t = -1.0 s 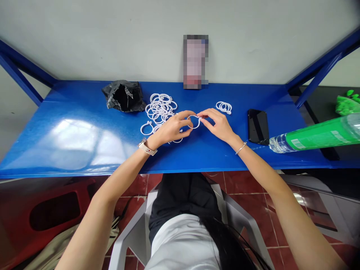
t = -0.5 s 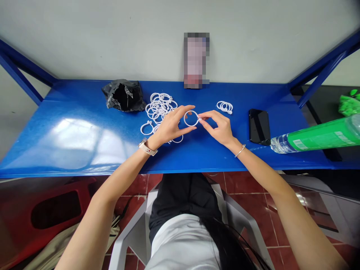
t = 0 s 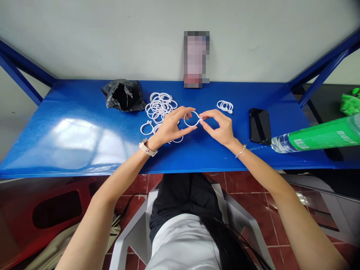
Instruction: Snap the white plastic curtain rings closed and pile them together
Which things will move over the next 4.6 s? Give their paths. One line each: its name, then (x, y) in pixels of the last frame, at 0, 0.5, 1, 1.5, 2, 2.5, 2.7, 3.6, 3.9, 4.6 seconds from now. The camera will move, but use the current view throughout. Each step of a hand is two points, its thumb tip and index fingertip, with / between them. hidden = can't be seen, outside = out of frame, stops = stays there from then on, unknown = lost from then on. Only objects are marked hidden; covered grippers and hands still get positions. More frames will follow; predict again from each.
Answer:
left hand: (196, 126)/(196, 111) (197, 127)/(197, 112) (197, 128)/(198, 114) (200, 133)/(202, 116) (197, 137)/(199, 119) (197, 136)/(197, 119) (198, 131)/(197, 118) (198, 126)/(198, 109) stops
right hand: (200, 121)/(197, 118) (200, 121)/(198, 121) (199, 123)/(198, 122) (201, 125)/(197, 116) (204, 126)/(199, 115) (194, 133)/(195, 114) (196, 130)/(194, 114) (200, 120)/(197, 118) stops

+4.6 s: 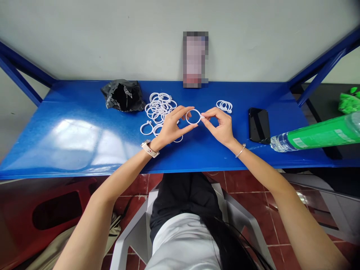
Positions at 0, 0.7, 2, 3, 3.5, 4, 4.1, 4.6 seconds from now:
white plastic curtain ring: (193, 117) (194, 119) (216, 111) hidden hidden (225, 115) stops
white plastic curtain ring: hidden hidden hidden hidden (177, 117) (192, 124) (195, 125) (201, 123)
white plastic curtain ring: hidden hidden hidden (179, 99) (182, 109) stops
left hand: (198, 125)/(196, 109) (199, 127)/(198, 111) (176, 111)/(176, 105) (182, 118)/(182, 116) (181, 114)/(187, 114) (195, 119)/(197, 112) (195, 120)/(198, 111) (202, 131)/(200, 124)
right hand: (201, 118)/(201, 117) (203, 120)/(202, 122) (220, 112)/(219, 110) (220, 110)/(217, 115) (212, 117)/(206, 120) (198, 123)/(194, 120) (198, 122)/(196, 123) (200, 117)/(199, 124)

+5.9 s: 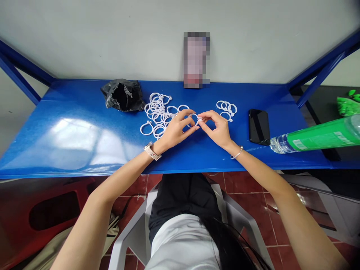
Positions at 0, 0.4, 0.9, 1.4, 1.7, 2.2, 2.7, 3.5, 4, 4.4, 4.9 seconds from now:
left hand: (197, 127)/(193, 127) (198, 127)/(197, 110) (200, 128)/(198, 112) (201, 130)/(197, 115) (199, 127)/(196, 112) (196, 125)/(197, 110) (198, 125)/(196, 108) (197, 125)/(197, 109) (200, 128)/(198, 113) (199, 126)/(196, 111) (195, 125)/(195, 111)

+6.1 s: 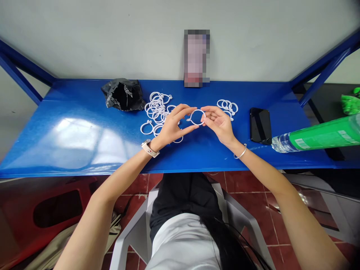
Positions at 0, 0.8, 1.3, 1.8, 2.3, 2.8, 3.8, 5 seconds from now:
white plastic curtain ring: (197, 117) (202, 117) (203, 119) (201, 118) (215, 110) (222, 116) stops
white plastic curtain ring: (184, 108) (184, 108) (184, 108) (184, 108) (184, 109) (189, 112) (191, 128) (192, 123)
left hand: (199, 126)/(198, 110) (193, 121)/(194, 119) (193, 122)/(195, 121) (193, 120)/(193, 120) (188, 123)/(187, 117) (191, 123)/(198, 116) (199, 123)/(198, 114) (196, 116)/(196, 117)
right hand: (203, 119)/(200, 110) (197, 125)/(197, 106) (196, 127)/(196, 112) (196, 124)/(197, 118) (208, 114)/(209, 117) (214, 110)/(217, 111) (196, 126)/(192, 124) (198, 121)/(196, 116)

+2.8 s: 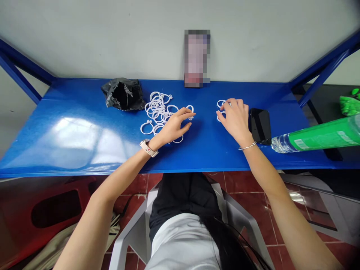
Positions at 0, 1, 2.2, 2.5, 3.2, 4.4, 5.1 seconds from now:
white plastic curtain ring: (190, 113) (191, 128) (193, 123) (193, 124) (195, 120) (195, 121) (195, 116)
left hand: (191, 123)/(198, 116) (199, 123)/(199, 114) (196, 116)/(196, 117) (196, 117)/(196, 118) (201, 129)/(198, 113) (200, 130)/(200, 115) (198, 125)/(197, 106)
right hand: (214, 110)/(217, 111) (196, 126)/(192, 124) (199, 121)/(197, 116) (199, 122)/(196, 116) (203, 118)/(200, 117) (202, 119)/(202, 120) (203, 117)/(201, 115)

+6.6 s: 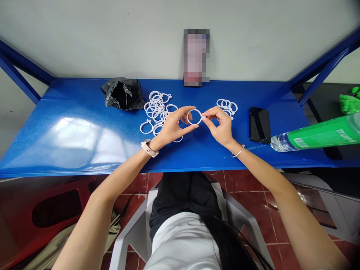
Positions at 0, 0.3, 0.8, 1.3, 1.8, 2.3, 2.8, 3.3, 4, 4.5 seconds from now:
white plastic curtain ring: (195, 117) (195, 119) (194, 116) (194, 116) (194, 118) (196, 118) (217, 109) (226, 111) stops
white plastic curtain ring: (172, 109) (172, 109) (172, 109) (172, 109) (172, 109) (172, 109) (172, 109) (173, 110) (195, 113) (197, 115)
left hand: (199, 126)/(197, 109) (201, 128)/(197, 112) (199, 125)/(196, 109) (197, 124)/(195, 109) (197, 126)/(198, 111) (201, 129)/(201, 109) (190, 119)/(192, 111) (182, 118)/(182, 119) (192, 116)/(197, 106) (195, 120)/(201, 107)
right hand: (202, 117)/(202, 117) (202, 118)/(202, 119) (201, 117)/(201, 116) (201, 117)/(201, 115) (196, 127)/(191, 121) (204, 116)/(201, 112) (210, 108)/(210, 105) (223, 107)/(222, 108) (199, 121)/(196, 114) (195, 124)/(194, 122)

